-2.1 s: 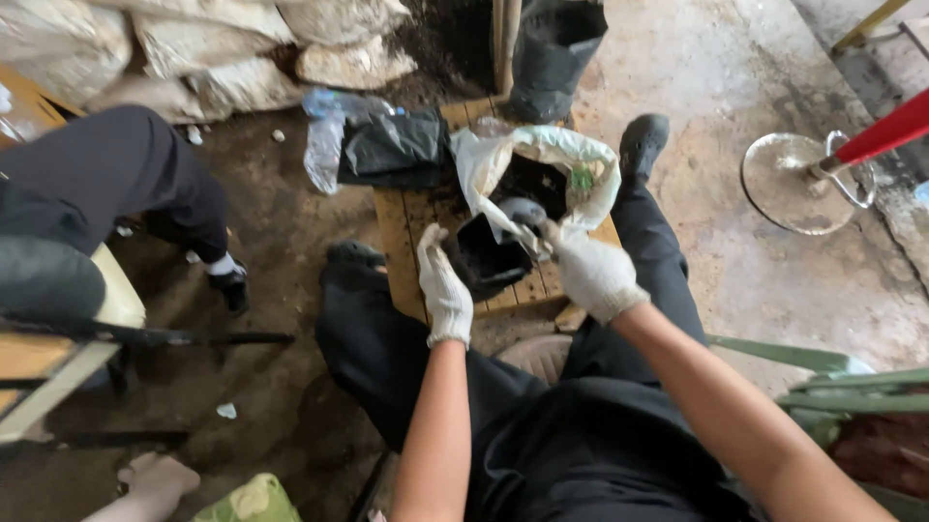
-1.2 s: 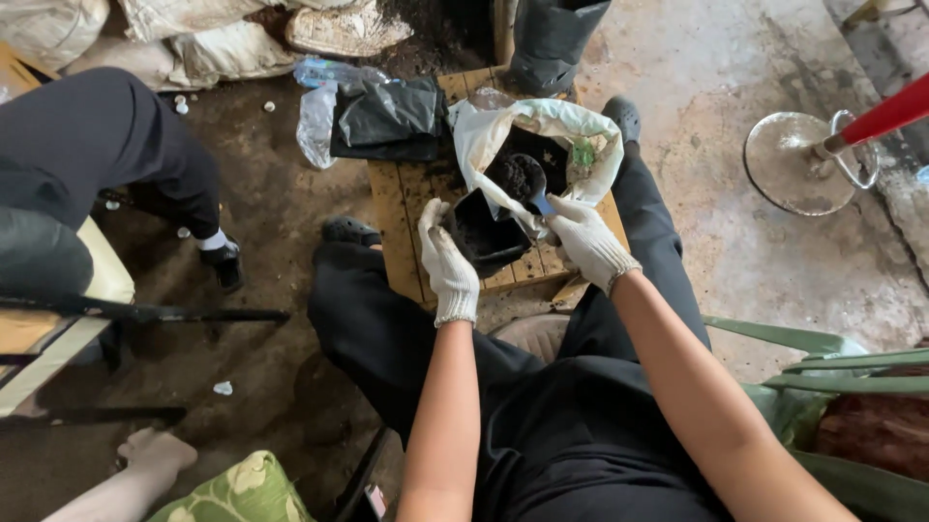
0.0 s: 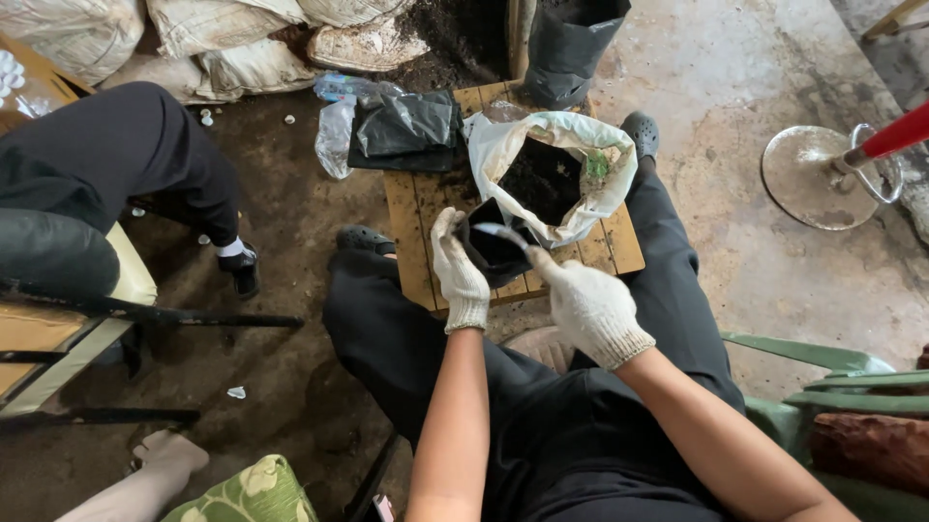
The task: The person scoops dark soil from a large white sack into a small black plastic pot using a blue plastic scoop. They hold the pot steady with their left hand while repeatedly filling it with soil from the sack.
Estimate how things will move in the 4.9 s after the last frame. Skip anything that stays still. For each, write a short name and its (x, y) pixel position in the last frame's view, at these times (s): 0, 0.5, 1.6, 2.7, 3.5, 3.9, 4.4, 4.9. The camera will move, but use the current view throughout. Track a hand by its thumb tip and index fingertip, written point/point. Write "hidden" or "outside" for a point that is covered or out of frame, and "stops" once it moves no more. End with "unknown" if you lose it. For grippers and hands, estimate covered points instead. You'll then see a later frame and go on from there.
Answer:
blue plastic scoop: (517, 239) (527, 249) (522, 248) (508, 256) (500, 245) (493, 240) (489, 241) (485, 234)
small black plastic pot: (495, 244) (499, 242) (486, 249) (477, 255) (474, 226) stops
left hand: (442, 236)/(448, 209) (443, 229)/(450, 208) (438, 195)/(475, 197) (455, 226)/(451, 221) (418, 189)/(452, 187) (413, 192)/(457, 183) stops
right hand: (558, 286)/(532, 248) (564, 278)/(542, 243) (540, 255)/(528, 246) (534, 274)/(517, 233) (533, 264)/(514, 245) (517, 264)/(500, 244) (514, 264)/(500, 240) (508, 256)/(496, 242)

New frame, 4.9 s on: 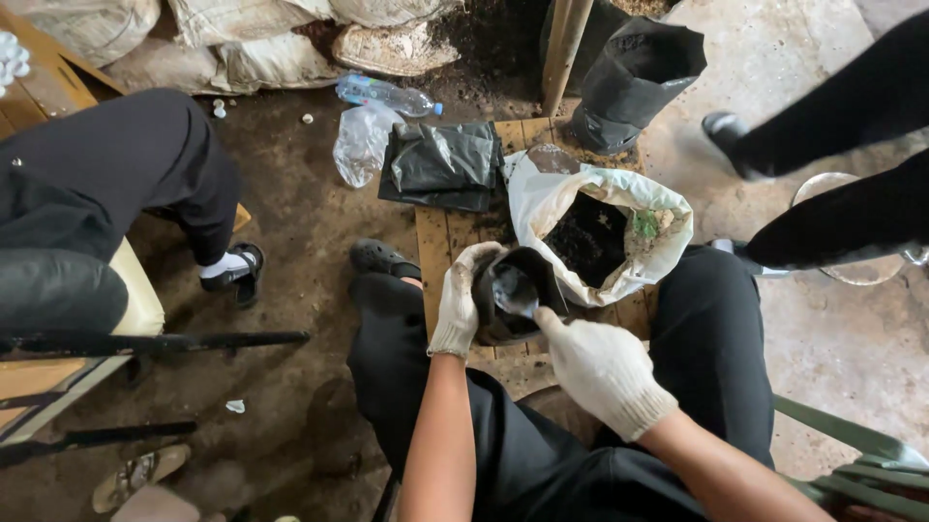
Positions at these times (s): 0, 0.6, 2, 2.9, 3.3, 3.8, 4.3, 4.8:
blue plastic scoop: (534, 310) (542, 308) (584, 293) (669, 248) (666, 250) (643, 239) (637, 257) (586, 288)
small black plastic pot: (515, 296) (520, 291) (532, 295) (537, 292) (541, 289) (531, 290) stops
left hand: (456, 257)/(503, 246) (461, 264)/(500, 253) (500, 335)/(476, 283) (504, 322)/(488, 276) (506, 303)/(492, 273) (497, 315)/(474, 277) (499, 328)/(477, 280) (495, 301)/(483, 271)
right hand: (557, 338)/(545, 320) (568, 337)/(549, 306) (580, 292)/(567, 293) (677, 221)/(642, 243) (664, 225)/(638, 245) (661, 213)/(625, 237) (656, 232)/(621, 255) (577, 285)/(552, 286)

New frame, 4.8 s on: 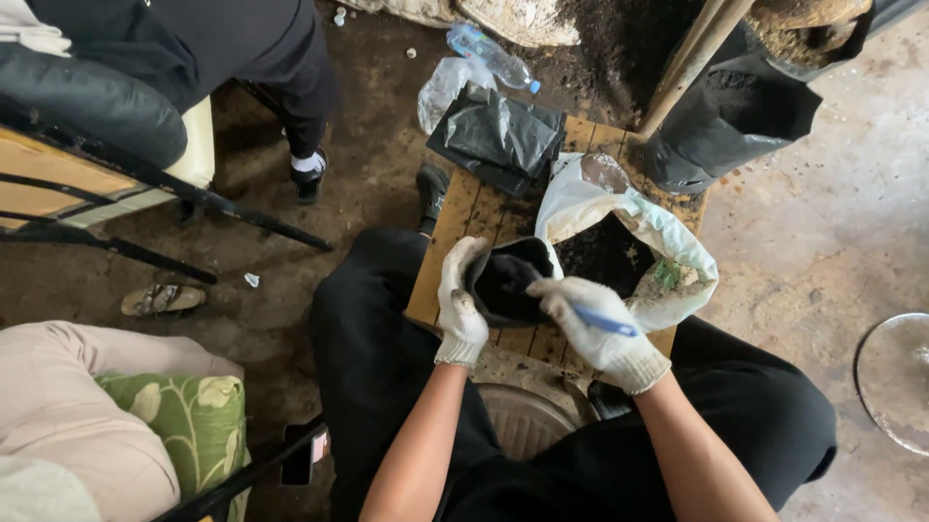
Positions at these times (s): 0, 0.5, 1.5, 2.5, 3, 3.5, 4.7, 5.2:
blue plastic scoop: (560, 302) (552, 290) (571, 274) (571, 282) (573, 272) (557, 283) (568, 289) (551, 283)
left hand: (467, 276)/(473, 246) (441, 275)/(464, 241) (451, 288)/(472, 251) (456, 286)/(466, 252) (488, 323)/(470, 252) (487, 329)/(470, 256) (476, 319)/(473, 255) (477, 320)/(472, 254)
right hand: (551, 295)/(531, 286) (547, 276)/(536, 291) (559, 260)/(550, 271) (553, 274)/(543, 294) (564, 262)/(544, 273) (537, 272)/(524, 286) (551, 279)/(537, 298) (534, 270)/(521, 280)

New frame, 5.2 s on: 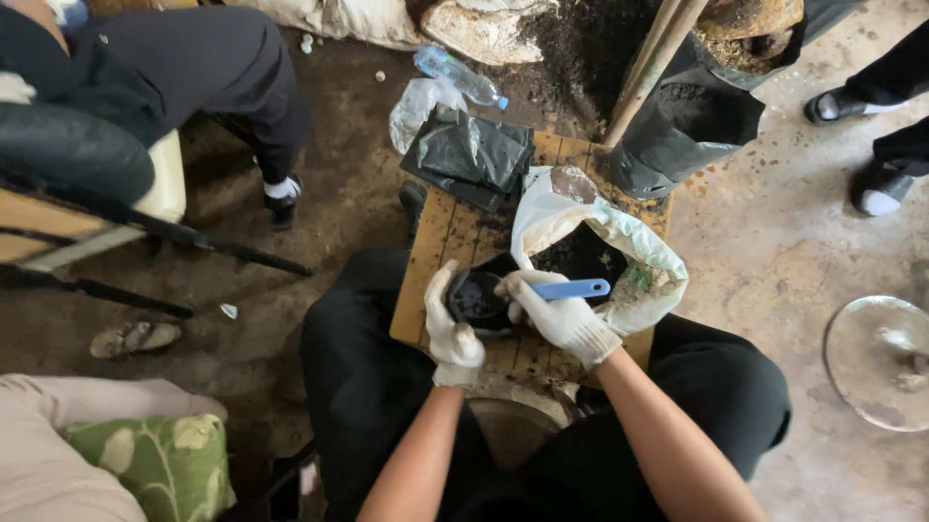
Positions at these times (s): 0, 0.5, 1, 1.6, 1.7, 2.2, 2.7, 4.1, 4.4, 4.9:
blue plastic scoop: (528, 293) (556, 285) (656, 282) (665, 288) (661, 291) (660, 284) (639, 288) (642, 285) (547, 315) (554, 318)
left hand: (457, 334)/(449, 269) (453, 332)/(449, 272) (454, 326)/(448, 269) (461, 324)/(453, 267) (463, 324)/(454, 268) (451, 317)/(449, 266) (438, 297)/(432, 270) stops
right hand: (511, 282)/(499, 292) (577, 267)/(546, 275) (670, 259)/(646, 277) (692, 262)/(657, 288) (690, 266)/(655, 286) (662, 273)/(650, 285) (652, 286)/(626, 290) (676, 269)/(652, 287) (552, 308)/(538, 316) (544, 333)/(532, 319)

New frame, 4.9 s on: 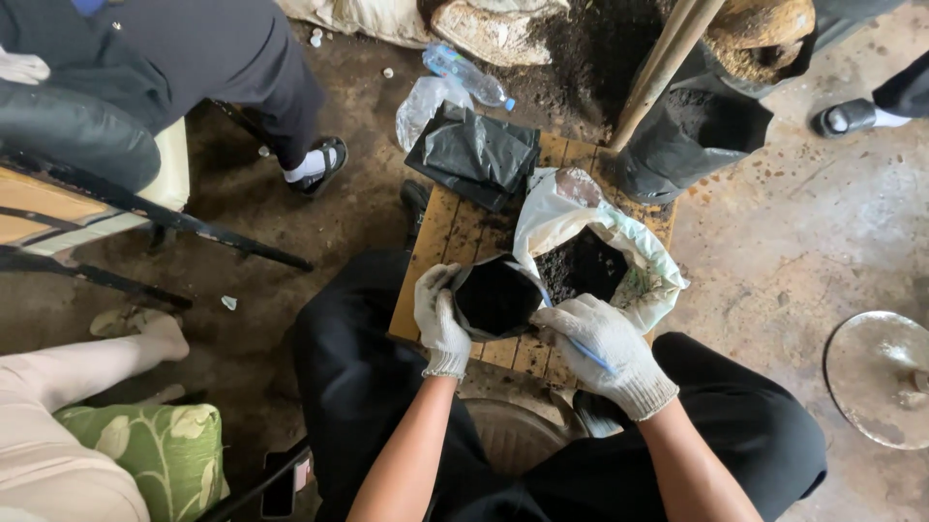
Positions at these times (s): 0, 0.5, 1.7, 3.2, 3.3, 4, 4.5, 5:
blue plastic scoop: (557, 319) (567, 300) (565, 304) (554, 288) (550, 288) (539, 291) (560, 303) (624, 289)
left hand: (443, 288)/(444, 270) (444, 289)/(445, 273) (446, 290)/(451, 274) (443, 286)/(459, 270) (446, 284)/(463, 266) (447, 266)/(483, 245) (450, 313)/(455, 265) (459, 318)/(462, 266)
right hand: (547, 334)/(535, 320) (570, 292)/(553, 307) (568, 293)/(553, 301) (608, 266)/(584, 270) (600, 266)/(579, 272) (568, 272)/(552, 275) (593, 279)/(577, 286) (683, 270)/(653, 279)

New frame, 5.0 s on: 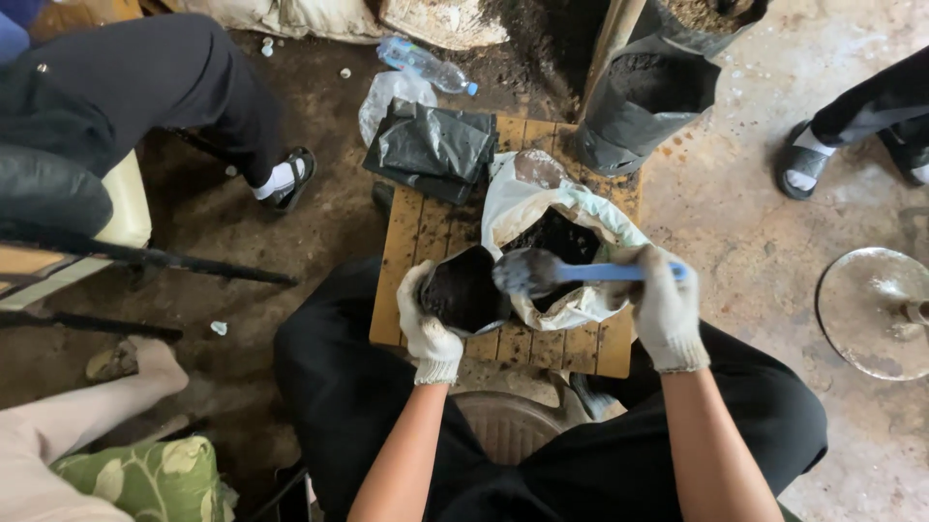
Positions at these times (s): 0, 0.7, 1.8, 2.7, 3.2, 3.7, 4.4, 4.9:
blue plastic scoop: (584, 273) (601, 269) (592, 259) (526, 286) (522, 289) (518, 291) (510, 276) (510, 273)
left hand: (422, 324)/(423, 269) (430, 321)/(432, 269) (415, 323)/(422, 272) (421, 291)/(426, 270) (411, 290)/(422, 268) (405, 294)/(420, 273) stops
right hand: (639, 246)/(611, 259) (656, 239)/(614, 256) (687, 228)/(631, 245) (566, 295)/(542, 302) (560, 248)/(543, 271) (552, 260)/(536, 276) (548, 253)/(531, 259) (549, 246)/(533, 255)

